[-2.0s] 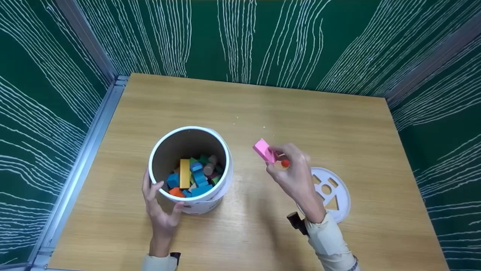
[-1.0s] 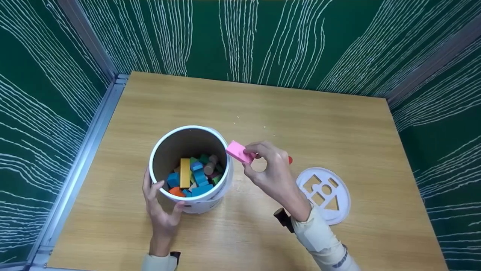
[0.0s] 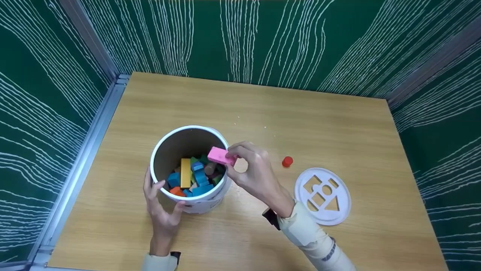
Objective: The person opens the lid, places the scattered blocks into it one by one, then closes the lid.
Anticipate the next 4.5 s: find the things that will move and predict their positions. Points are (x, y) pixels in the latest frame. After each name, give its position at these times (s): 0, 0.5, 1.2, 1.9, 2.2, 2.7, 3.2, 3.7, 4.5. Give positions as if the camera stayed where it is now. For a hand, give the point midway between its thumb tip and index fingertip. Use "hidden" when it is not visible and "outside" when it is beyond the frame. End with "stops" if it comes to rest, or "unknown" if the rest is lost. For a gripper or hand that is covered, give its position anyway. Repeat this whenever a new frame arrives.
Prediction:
pink rectangular block: (222, 157) (217, 163) (210, 168) (214, 174) stops
right hand: (236, 159) (226, 163) (216, 168) (220, 163) (229, 160) (243, 159) (256, 160) (266, 160) (285, 158)

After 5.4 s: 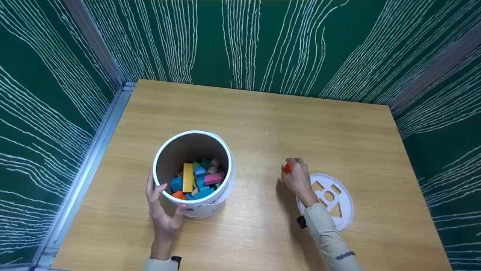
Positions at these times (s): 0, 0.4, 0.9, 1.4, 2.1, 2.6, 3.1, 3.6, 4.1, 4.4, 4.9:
red cylindrical block: (288, 168) (286, 170) (287, 173) (286, 173) (284, 170) (282, 164) (277, 159) (268, 157) (256, 154) (244, 153) (231, 156)
right hand: (294, 165) (295, 166) (294, 169) (295, 170) (291, 169) (289, 162) (283, 158) (274, 155) (261, 154) (250, 153) (237, 156)

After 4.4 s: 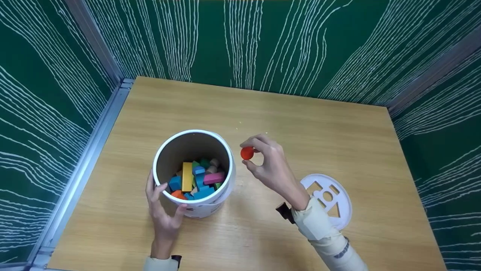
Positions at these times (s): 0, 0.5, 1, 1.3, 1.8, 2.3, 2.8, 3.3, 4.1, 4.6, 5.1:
red cylindrical block: (247, 154) (234, 156) (223, 161) (221, 162) (212, 166) (208, 167) (204, 173) stops
right hand: (252, 153) (239, 156) (228, 161) (225, 162) (217, 167) (215, 167) (218, 166) (241, 166) (291, 173) (321, 185) (342, 198)

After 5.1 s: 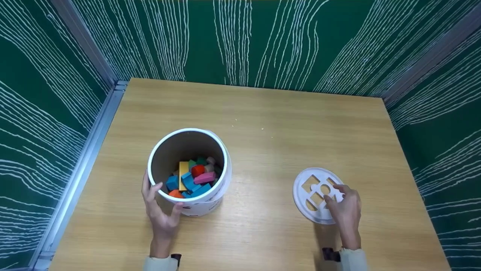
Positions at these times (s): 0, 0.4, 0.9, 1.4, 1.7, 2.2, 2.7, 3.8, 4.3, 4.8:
white round lid with shape cutouts: (321, 196) (321, 196) (321, 196) (314, 195) (311, 192) (306, 189) (303, 177) (275, 142) (238, 141) (198, 151)
right hand: (339, 190) (355, 202) (356, 211) (352, 205) (348, 201) (343, 194) (334, 185) (299, 167) (266, 171) (233, 174)

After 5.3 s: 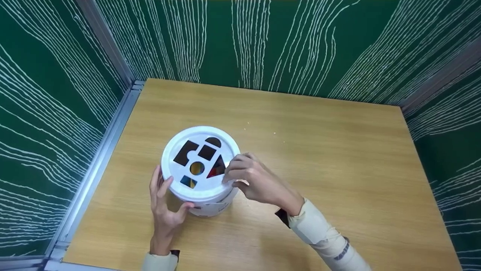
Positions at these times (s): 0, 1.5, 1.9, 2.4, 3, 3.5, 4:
white round lid with shape cutouts: (201, 163) (201, 165) (201, 165) (209, 164) (272, 127) (282, 116) (280, 113)
white toy bucket with handle: (201, 173) (201, 173) (202, 174) (210, 172) (273, 140) (283, 130) (281, 129)
left hand: (192, 188) (192, 189) (196, 189) (211, 187) (267, 152) (276, 137) (272, 138)
right hand: (237, 183) (250, 161) (246, 156) (219, 150) (285, 107) (299, 97) (317, 95)

